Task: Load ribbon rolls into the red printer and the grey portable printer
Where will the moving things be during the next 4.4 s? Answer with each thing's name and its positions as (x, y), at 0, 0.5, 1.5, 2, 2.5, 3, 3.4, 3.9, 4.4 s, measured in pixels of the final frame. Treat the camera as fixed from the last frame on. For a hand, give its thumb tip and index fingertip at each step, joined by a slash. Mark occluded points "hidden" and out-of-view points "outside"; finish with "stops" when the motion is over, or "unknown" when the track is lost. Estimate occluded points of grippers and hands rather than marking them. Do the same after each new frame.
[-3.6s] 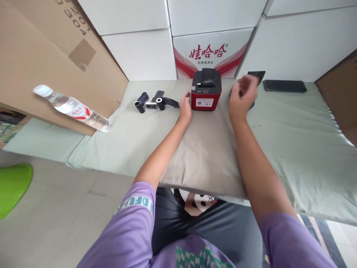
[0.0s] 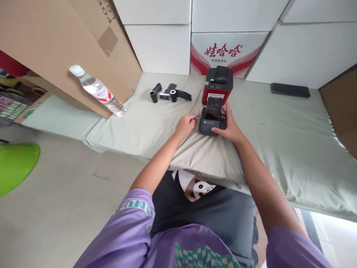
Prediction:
black ribbon roll with long scuffed tail: hidden hidden (214, 120) (212, 118) (210, 117) (172, 95) (156, 109) (160, 113) (160, 113)
black ribbon roll with short tail: (155, 95) (155, 95) (155, 95) (155, 95) (155, 95) (155, 95) (155, 95) (155, 95) (149, 81)
left hand: (192, 120)/(200, 116) (193, 120)/(202, 117) (199, 124)/(208, 124) (205, 114)/(210, 114) (206, 116)/(212, 114) (177, 99)/(174, 97) (161, 110)/(152, 112) (151, 106)/(148, 106) (151, 85)/(147, 85)
right hand: (211, 131)/(225, 100) (214, 119)/(220, 104) (220, 108)/(219, 108) (223, 107)/(221, 109) (217, 110)/(218, 109) (222, 107)/(219, 108) (223, 107)/(219, 108) (225, 106)/(219, 109) (226, 106)/(220, 109)

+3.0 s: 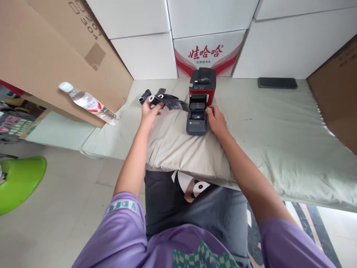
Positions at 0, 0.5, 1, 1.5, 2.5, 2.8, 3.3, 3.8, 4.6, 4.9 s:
black ribbon roll with long scuffed tail: (156, 100) (144, 115) (148, 118) stops
black ribbon roll with short tail: (144, 97) (144, 97) (144, 97) (137, 89) (198, 117) stops
left hand: (163, 103)/(160, 101) (151, 115)/(142, 117) (142, 112)/(139, 112) (139, 92)/(135, 93) (196, 116)/(199, 111) (194, 113)/(197, 108) (195, 116)/(199, 109) (194, 116)/(200, 110) (200, 121)/(197, 118) (197, 116)/(196, 115)
right hand: (207, 107)/(206, 108) (208, 107)/(206, 108) (209, 106)/(207, 108) (211, 105)/(207, 109) (212, 104)/(208, 108) (212, 104)/(207, 108) (212, 105)/(207, 109) (212, 105)/(206, 109) (209, 107)/(205, 99) (209, 106)/(204, 98)

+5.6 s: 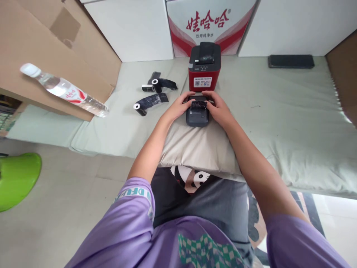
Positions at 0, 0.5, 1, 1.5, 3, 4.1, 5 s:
grey portable printer: (198, 112) (198, 112) (219, 96) (240, 78) (241, 82) stops
red printer with black lid: (205, 68) (205, 68) (205, 68) (205, 68) (204, 98) stops
left hand: (196, 101)/(197, 95) (183, 89)/(189, 89) (184, 89)/(189, 91) (189, 92)/(192, 92) (190, 95)/(193, 84) (189, 99)/(191, 79) (191, 98)/(193, 83)
right hand: (203, 104)/(200, 95) (200, 113)/(209, 96) (205, 106)/(243, 78) (229, 85)/(255, 62) (196, 110)/(218, 86) (205, 113)/(223, 88) (206, 112)/(224, 88)

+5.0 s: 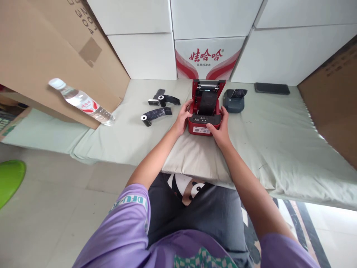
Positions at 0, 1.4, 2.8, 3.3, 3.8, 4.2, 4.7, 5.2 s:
black ribbon roll with wide dark tail: (207, 106) (208, 110) hidden (141, 103) stops
black ribbon roll with curved tail: (163, 100) (163, 100) (163, 100) (162, 98) (189, 85) (207, 110) stops
left hand: (193, 112)/(194, 100) (201, 114)/(203, 112) unknown
right hand: (206, 125)/(220, 106) (223, 115)/(222, 106) (224, 116)/(220, 111) (224, 115)/(219, 111) (223, 114)/(218, 111) stops

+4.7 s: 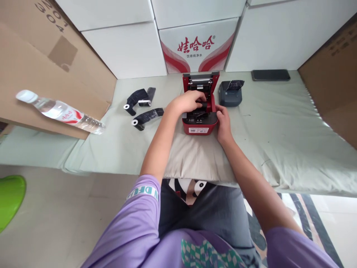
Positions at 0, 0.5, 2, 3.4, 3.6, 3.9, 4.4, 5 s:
grey portable printer: (230, 94) (230, 94) (230, 94) (230, 94) (230, 94) (231, 92) (229, 92) (198, 120)
red printer with black lid: (200, 114) (200, 114) (200, 113) (197, 80) (195, 81) stops
left hand: (200, 106)/(207, 102) (210, 110)/(206, 111) (204, 97)/(196, 109) unknown
right hand: (217, 111)/(214, 107) (217, 111)/(214, 107) (217, 110)/(213, 106) (193, 92)/(204, 75) (191, 94)/(201, 78) (219, 96)/(244, 79) (216, 98)/(241, 86) (186, 131)/(202, 113)

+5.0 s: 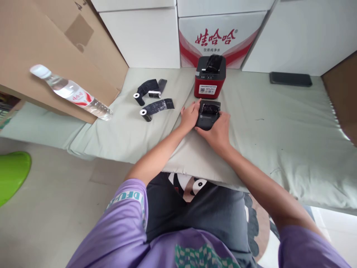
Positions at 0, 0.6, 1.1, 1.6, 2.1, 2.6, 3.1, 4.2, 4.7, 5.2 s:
left hand: (198, 102)/(204, 99) (197, 107)/(201, 104) (197, 108)/(202, 105) (196, 108)/(200, 111) (196, 107)/(200, 110) (196, 108)/(200, 109) (197, 108)/(201, 108) (195, 104)/(200, 110) (197, 102)/(200, 112) (208, 105)/(208, 113)
right hand: (195, 127)/(214, 110) (202, 136)/(218, 97) (204, 136)/(219, 94) (204, 137)/(219, 96) (204, 138)/(219, 96) (205, 137)/(218, 96) (204, 136)/(219, 96) (222, 114)/(219, 111) (227, 110)/(221, 102) (225, 109)/(220, 97)

